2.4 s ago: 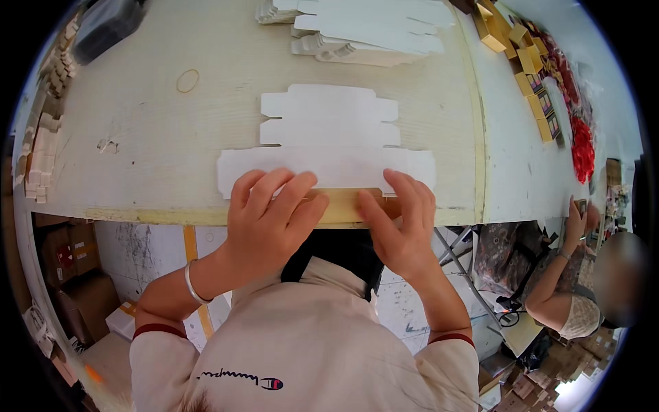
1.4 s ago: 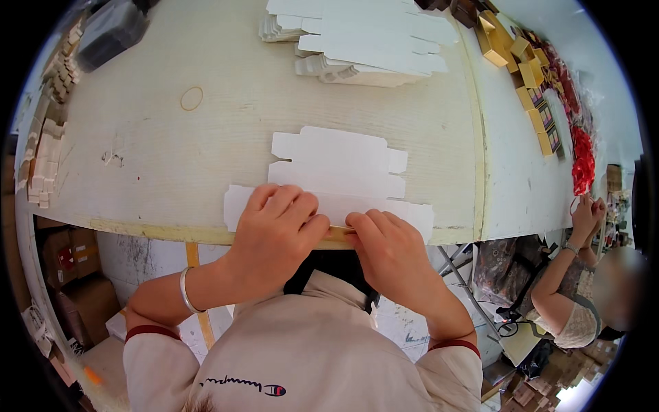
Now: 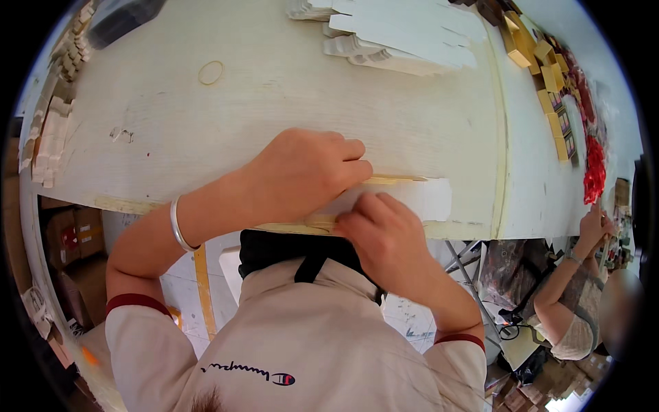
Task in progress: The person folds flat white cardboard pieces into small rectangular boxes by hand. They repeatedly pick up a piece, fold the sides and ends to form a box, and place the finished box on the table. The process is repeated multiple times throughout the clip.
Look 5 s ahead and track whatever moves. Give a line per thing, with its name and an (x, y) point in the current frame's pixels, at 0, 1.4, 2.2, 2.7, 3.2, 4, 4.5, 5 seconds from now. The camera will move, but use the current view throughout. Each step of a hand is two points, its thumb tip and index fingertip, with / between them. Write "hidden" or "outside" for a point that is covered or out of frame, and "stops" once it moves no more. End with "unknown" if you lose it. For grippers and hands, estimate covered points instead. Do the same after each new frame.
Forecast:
white and gold cardboard box: (350, 200) (346, 173) (357, 175) (355, 177) (355, 168) (352, 163) (352, 162) (344, 166)
left hand: (338, 180)/(347, 177) (303, 197)/(327, 187) (338, 224)/(351, 211) (334, 226)/(345, 222) (345, 235)/(353, 216) (325, 231)/(338, 221) (323, 231)/(325, 220) (327, 237)/(337, 232)
right hand: (348, 234)/(348, 227) (341, 246)/(342, 232) (353, 233)/(368, 226) (380, 248)/(358, 229) (363, 234)/(366, 213) (359, 236)/(360, 224) (357, 235)/(350, 226) (353, 236)/(341, 226)

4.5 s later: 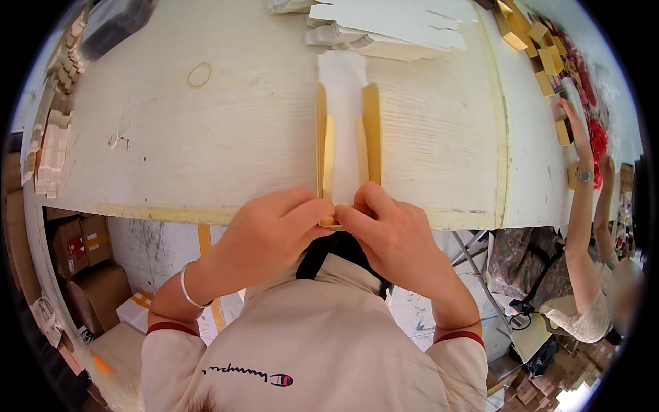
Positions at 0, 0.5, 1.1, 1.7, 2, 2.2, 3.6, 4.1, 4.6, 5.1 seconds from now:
white and gold cardboard box: (345, 152) (338, 157) (362, 169) (337, 154) (349, 164) (351, 163) (343, 144) (352, 134) (349, 126) (351, 126)
left hand: (319, 224)/(320, 213) (325, 230)/(333, 225) (317, 235)/(311, 219) (329, 218)/(346, 193) (322, 226)/(323, 210) (325, 216)/(323, 209) (336, 211)/(343, 185) (325, 192)/(338, 160) (335, 198)/(343, 173) (316, 200)/(328, 187)
right hand: (355, 227)/(347, 218) (351, 228)/(338, 218) (358, 240)/(359, 231) (374, 234)/(369, 213) (390, 222)/(375, 208) (377, 220)/(380, 212) (361, 207)/(364, 198) (362, 192)/(377, 190) (358, 192)/(364, 164) (354, 197)/(365, 193)

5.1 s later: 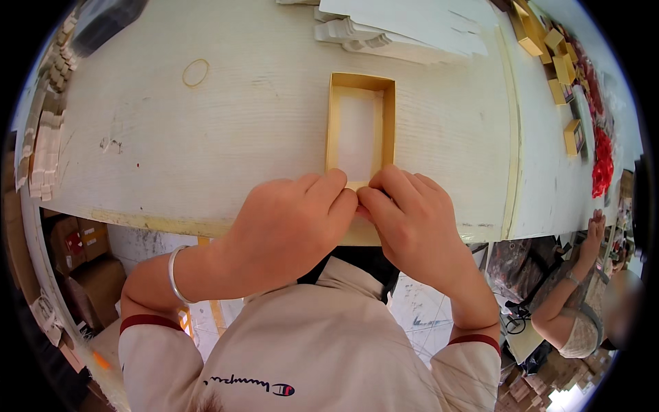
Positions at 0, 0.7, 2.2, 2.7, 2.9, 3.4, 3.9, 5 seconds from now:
white and gold cardboard box: (359, 134) (350, 174) hidden hidden hidden hidden hidden hidden
white and gold cardboard box: hidden (416, 11) outside (359, 169) (353, 176) (345, 182) (344, 173) (338, 203)
left hand: (320, 213)/(334, 200) (342, 161)/(368, 114) outside (317, 239)/(337, 224) (325, 236)/(339, 217) (330, 225)/(324, 222) (326, 206)/(324, 165) (333, 164)/(342, 168)
right hand: (360, 211)/(372, 208) (379, 231)/(375, 220) (469, 148)/(507, 109) (376, 234)/(384, 221) (372, 222)/(380, 201) (373, 227)/(365, 219) (343, 228)/(350, 182) (347, 243)/(340, 235)

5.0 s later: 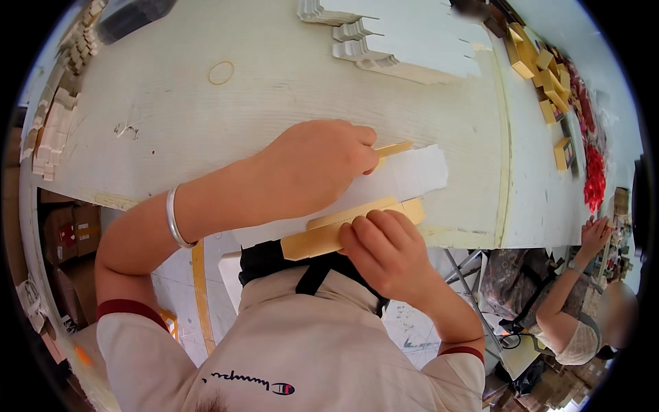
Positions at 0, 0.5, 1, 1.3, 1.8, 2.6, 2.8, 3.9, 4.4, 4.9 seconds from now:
white and gold cardboard box: (350, 198) (323, 199) (334, 196) (362, 187) (368, 178) (374, 175) (370, 173) (383, 174) (372, 170) (373, 163)
left hand: (346, 165)/(353, 169) (299, 180)/(328, 171) (300, 190)/(330, 183) (327, 213)/(350, 194) (327, 249)/(324, 226) (352, 238)/(352, 230) (357, 248)/(369, 227) (360, 230)/(368, 222) (374, 241)/(373, 219) (367, 229)/(367, 210)
right hand: (354, 242)/(349, 231) (335, 217)/(338, 210) (368, 223)/(355, 213) (348, 259)/(354, 250) (365, 258)/(379, 242) (379, 249)/(378, 238) (385, 252)/(382, 238) (379, 239)/(381, 220) (378, 244)/(381, 231) (380, 230)/(384, 212)

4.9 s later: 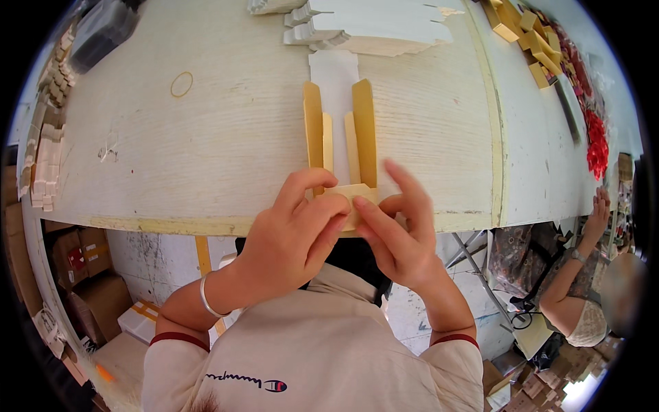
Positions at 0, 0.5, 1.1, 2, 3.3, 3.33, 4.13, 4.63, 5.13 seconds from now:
white and gold cardboard box: (340, 152) (342, 156) (348, 157) (359, 158) (319, 160) (318, 158) (312, 152) (313, 141) (318, 148)
left hand: (341, 223)/(337, 204) (321, 229)/(333, 212) (309, 231)/(320, 219) (297, 234)/(304, 229) (323, 219)/(326, 210) (321, 219)/(324, 211) (310, 211)/(312, 191) (303, 215)/(302, 200) (300, 225)/(304, 210)
right hand: (358, 222)/(356, 204) (361, 229)/(361, 223) (351, 237)/(343, 226) (376, 235)/(363, 217) (349, 226)/(344, 210) (352, 232)/(341, 212) (336, 210)/(330, 189) (330, 212)/(326, 193) (332, 225)/(319, 195)

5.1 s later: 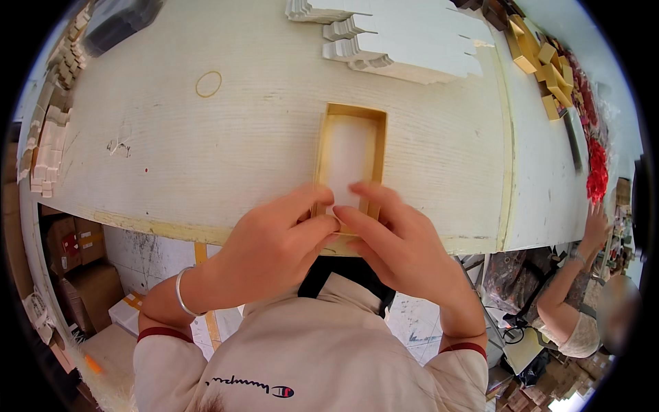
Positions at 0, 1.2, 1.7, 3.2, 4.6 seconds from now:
white and gold cardboard box: hidden (405, 16) (406, 22) (357, 202) (344, 215)
left hand: (327, 240)/(333, 226) (312, 224)/(312, 200) (319, 247)/(322, 236) (344, 252)/(345, 238) (341, 182)/(366, 164)
right hand: (356, 241)/(349, 213) (476, 86)/(493, 30) (447, 78)/(437, 49) (376, 245)/(377, 231) (345, 253)/(347, 240)

